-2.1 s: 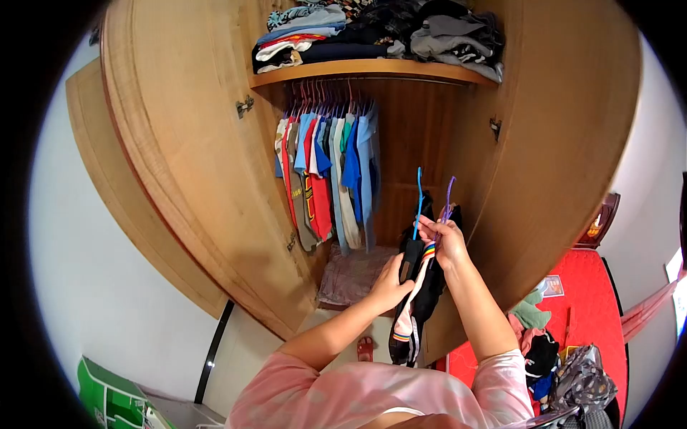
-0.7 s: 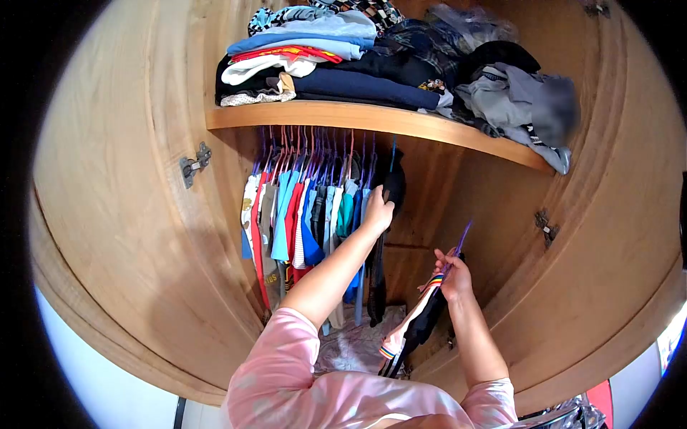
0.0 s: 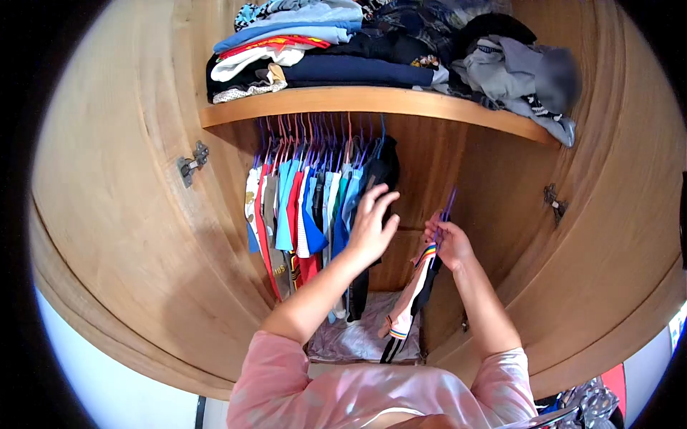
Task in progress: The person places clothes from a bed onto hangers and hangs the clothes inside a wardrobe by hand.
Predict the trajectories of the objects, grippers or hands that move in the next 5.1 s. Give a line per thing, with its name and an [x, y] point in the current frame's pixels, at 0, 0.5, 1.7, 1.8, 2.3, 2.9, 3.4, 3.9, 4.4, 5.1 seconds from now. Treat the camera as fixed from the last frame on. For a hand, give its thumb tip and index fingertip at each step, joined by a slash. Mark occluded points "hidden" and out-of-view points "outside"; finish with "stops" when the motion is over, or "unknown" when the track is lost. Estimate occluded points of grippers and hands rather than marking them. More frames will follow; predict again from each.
pink rainbow-trimmed jacket on hanger: [412, 290] [398, 278] [408, 219] [408, 203] [392, 203] [380, 208] [381, 216] [381, 216] [381, 216] hidden
black white-striped jacket on hanger: [424, 292] [418, 265] [434, 243] [432, 234] [411, 230] [390, 236] [385, 232] [385, 232] [385, 232] hidden
left hand: [396, 219]/[396, 195] [405, 286]/[403, 256] [420, 208]/[416, 193] [422, 192]/[416, 179] [392, 181]/[393, 173] [384, 197]/[372, 179] [461, 276]/[463, 265] [505, 413]/[506, 414] outside outside
right hand: [441, 223]/[434, 220] [416, 219]/[411, 216] [447, 213]/[443, 192] [445, 198]/[439, 179] [413, 182]/[410, 165] [402, 188]/[409, 176] [467, 274]/[453, 269] [508, 421]/[498, 416] outside outside

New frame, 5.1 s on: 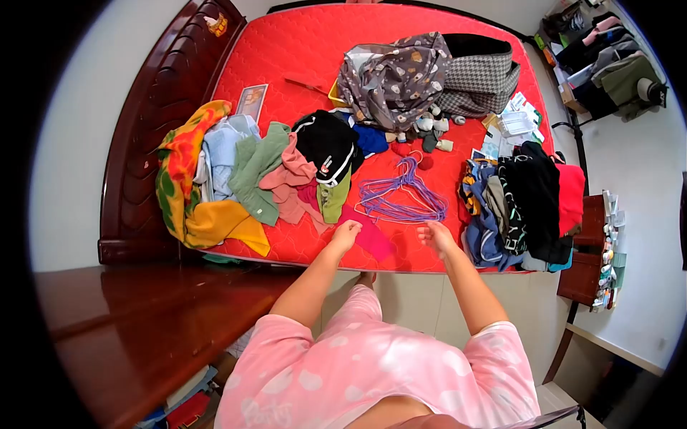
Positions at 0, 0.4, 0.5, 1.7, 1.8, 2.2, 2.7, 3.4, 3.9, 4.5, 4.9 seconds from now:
green quilted vest: [255, 169] [255, 169] [255, 169] [255, 169] [255, 169] [255, 169] [255, 169] [260, 162] [260, 155] [305, 147] [423, 192]
purple hanger: hidden [404, 190] [403, 190] [397, 200] [392, 199] [365, 194] [355, 194] [344, 193] [356, 184] [370, 175] [437, 141]
left hand: [359, 225]/[361, 225] [361, 212]/[362, 214] [361, 214]/[363, 215] [345, 209]/[340, 210] [332, 202]/[330, 205] [324, 186]/[329, 192] [302, 164]/[300, 164] [249, 186]/[237, 188] [247, 168]/[243, 165] [311, 179]/[297, 156] [443, 220]/[438, 199]
right hand: [429, 222]/[423, 221] [427, 197]/[427, 193] [425, 196]/[426, 191] [419, 188]/[414, 183] [415, 184]/[409, 178] [383, 170]/[379, 173] [371, 176]/[376, 186] [356, 179]/[360, 188] [367, 174]/[364, 178] [345, 136]/[342, 135] [438, 172]/[434, 160]

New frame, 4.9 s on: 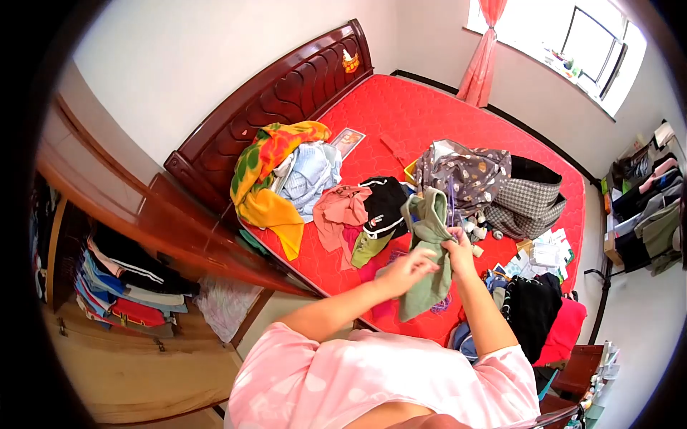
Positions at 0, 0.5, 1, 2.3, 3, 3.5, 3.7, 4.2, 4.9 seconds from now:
green quilted vest: [427, 252] [469, 276] [468, 287] [454, 304] [460, 328] [470, 341] [463, 346] [464, 324] [448, 321]
purple hanger: [452, 223] [520, 250] [548, 280] [502, 318] [495, 324] [494, 318] [484, 314] [470, 303] [458, 299]
left hand: [429, 271]/[433, 258] [415, 253]/[411, 247] [455, 252]/[460, 230] [452, 271]/[449, 251] [470, 290]/[484, 278] [489, 322]/[481, 307] [495, 325]/[487, 312] [466, 302]/[439, 281] [449, 297]/[418, 276]
right hand: [444, 245]/[445, 235] [514, 280]/[518, 270] [542, 290]/[537, 291] [518, 322]/[514, 316] [506, 323]/[501, 316] [524, 317]/[520, 307] [513, 321]/[517, 305] [540, 316]/[538, 305] [501, 308]/[505, 305]

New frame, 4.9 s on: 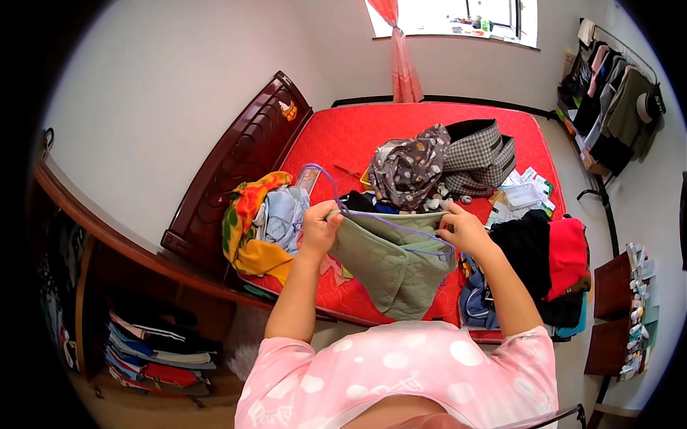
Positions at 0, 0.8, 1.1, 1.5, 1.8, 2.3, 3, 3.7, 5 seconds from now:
green quilted vest: [394, 261] [404, 246] [396, 247] [405, 247] [414, 247] [405, 247] [436, 282] [521, 321] [512, 284]
purple hanger: [365, 223] [377, 211] [371, 213] [383, 209] [388, 199] [400, 197] [461, 228] [574, 276] [532, 232]
left hand: [342, 215]/[331, 220] [365, 203]/[348, 213] [360, 206]/[345, 217] [375, 210]/[361, 215] [369, 214]/[357, 209] [343, 217]/[338, 217] [368, 298]/[359, 255] [478, 321]/[484, 318] [460, 280]/[461, 279]
right hand: [439, 232]/[444, 229] [458, 236]/[449, 213] [454, 229]/[453, 215] [437, 221]/[439, 210] [455, 206]/[455, 201] [460, 224]/[463, 199] [512, 286]/[513, 282] [594, 313]/[596, 314] [555, 251]/[563, 241]

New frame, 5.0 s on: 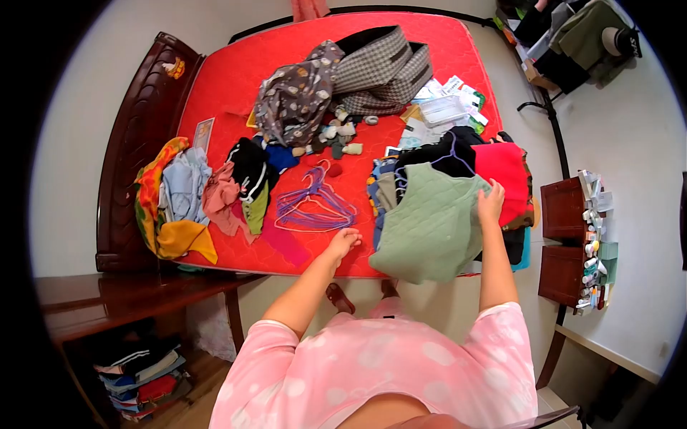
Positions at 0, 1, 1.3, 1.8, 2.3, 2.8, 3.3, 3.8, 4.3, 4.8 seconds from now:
green quilted vest: [429, 225] [445, 216] stops
pale pink hanger: [309, 216] [309, 216] [308, 218] [293, 210] [259, 200] [250, 212] [282, 218] [269, 207] [246, 206] [238, 164]
black vest with white trim: [248, 166] [248, 166] [248, 166] [248, 166] [248, 166] [248, 166] [245, 165] [222, 158] [226, 209] [240, 192]
left hand: [357, 235]/[359, 231] [259, 263]/[263, 262] [257, 251]/[260, 250] [250, 250]/[254, 249] [221, 217]/[225, 224] [224, 198]/[233, 203] [252, 204]/[256, 201] [215, 177]/[218, 168] [208, 219]/[216, 207] [218, 211]/[214, 181]
right hand: [482, 191]/[493, 179] [329, 228]/[330, 222] [320, 215]/[321, 208] [293, 202]/[291, 202] [260, 209]/[259, 209] [234, 201]/[235, 201] [274, 209]/[274, 213] [256, 186]/[256, 193] [217, 188]/[221, 184] [215, 179]/[216, 173]

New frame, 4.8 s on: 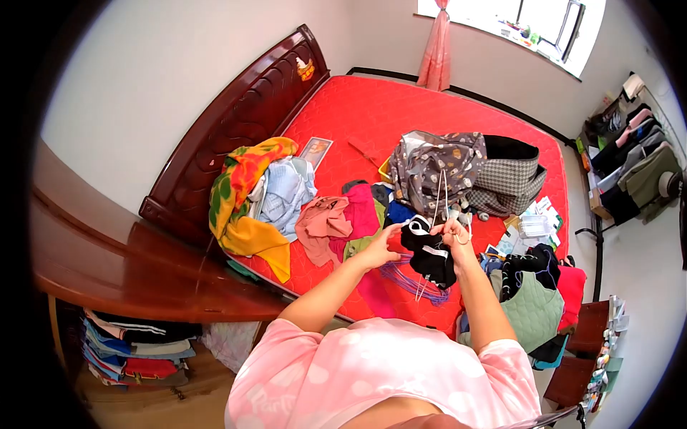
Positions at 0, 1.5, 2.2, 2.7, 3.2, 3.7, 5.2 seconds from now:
pale pink hanger: [441, 227] [482, 217] [473, 241] [455, 229] [466, 234] [487, 251] [453, 258]
black vest with white trim: [429, 251] [433, 242] [411, 249] [428, 261] [418, 252] [398, 239] [412, 248]
left hand: [400, 258]/[401, 227] [399, 236]/[397, 225] [428, 241]/[436, 230] [425, 237]/[430, 229] [425, 232]/[432, 225] [404, 199]/[410, 201] [439, 245]/[442, 233]
right hand: [440, 236]/[446, 232] [470, 231]/[472, 225] [451, 249]/[450, 238] [439, 249]/[442, 247] [452, 244]/[453, 243] [504, 250]/[498, 233] [456, 250]/[451, 252]

